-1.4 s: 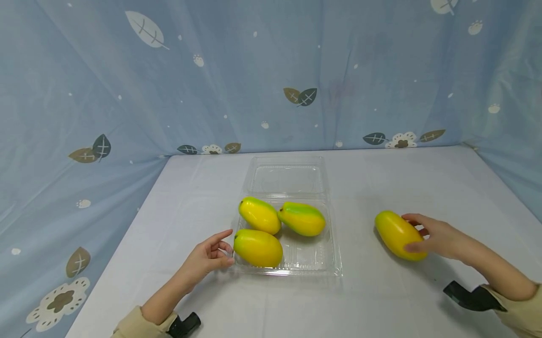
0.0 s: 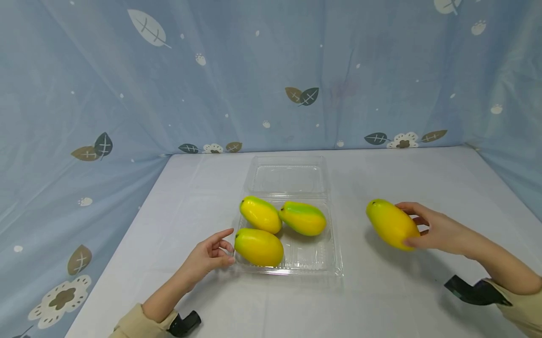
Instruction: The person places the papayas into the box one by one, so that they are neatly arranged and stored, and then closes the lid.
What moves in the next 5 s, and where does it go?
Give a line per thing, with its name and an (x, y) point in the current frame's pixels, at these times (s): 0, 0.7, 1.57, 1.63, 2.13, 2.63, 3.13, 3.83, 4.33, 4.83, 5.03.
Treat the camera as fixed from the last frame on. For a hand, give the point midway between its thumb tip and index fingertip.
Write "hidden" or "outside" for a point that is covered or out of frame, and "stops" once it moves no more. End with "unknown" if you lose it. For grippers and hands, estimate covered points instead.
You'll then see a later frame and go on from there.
yellow-green papaya: (393, 224) (374, 219) (338, 222) (334, 223) (316, 236) (307, 242) (303, 245) stops
right hand: (400, 225) (383, 219) (343, 224) (340, 225) (323, 237) (312, 245) (307, 250) (307, 252) (315, 234) (335, 190) (334, 182)

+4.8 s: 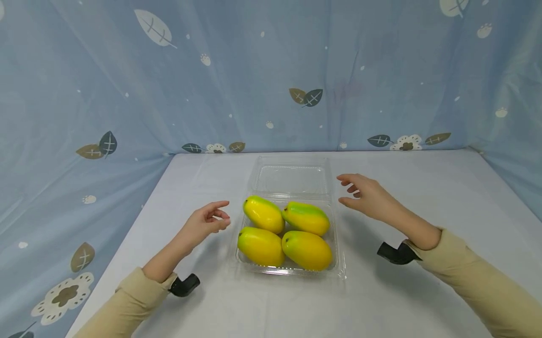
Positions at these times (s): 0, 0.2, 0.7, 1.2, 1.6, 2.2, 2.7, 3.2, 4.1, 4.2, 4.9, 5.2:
clear plastic clamshell box with hinged lid: (290, 215) (290, 215) (290, 215) (290, 215) (290, 215) (290, 212) (290, 204) (290, 203) (289, 216) (289, 218) (288, 230) (288, 233)
left hand: (226, 213) (227, 197) (239, 181) (248, 183) (249, 183) (246, 179) (243, 164) (236, 152) (222, 172) (222, 175) (225, 233) (228, 249)
right hand: (338, 191) (337, 183) (337, 178) (334, 184) (334, 186) (333, 180) (334, 163) (341, 148) (351, 177) (351, 181) (351, 237) (347, 254)

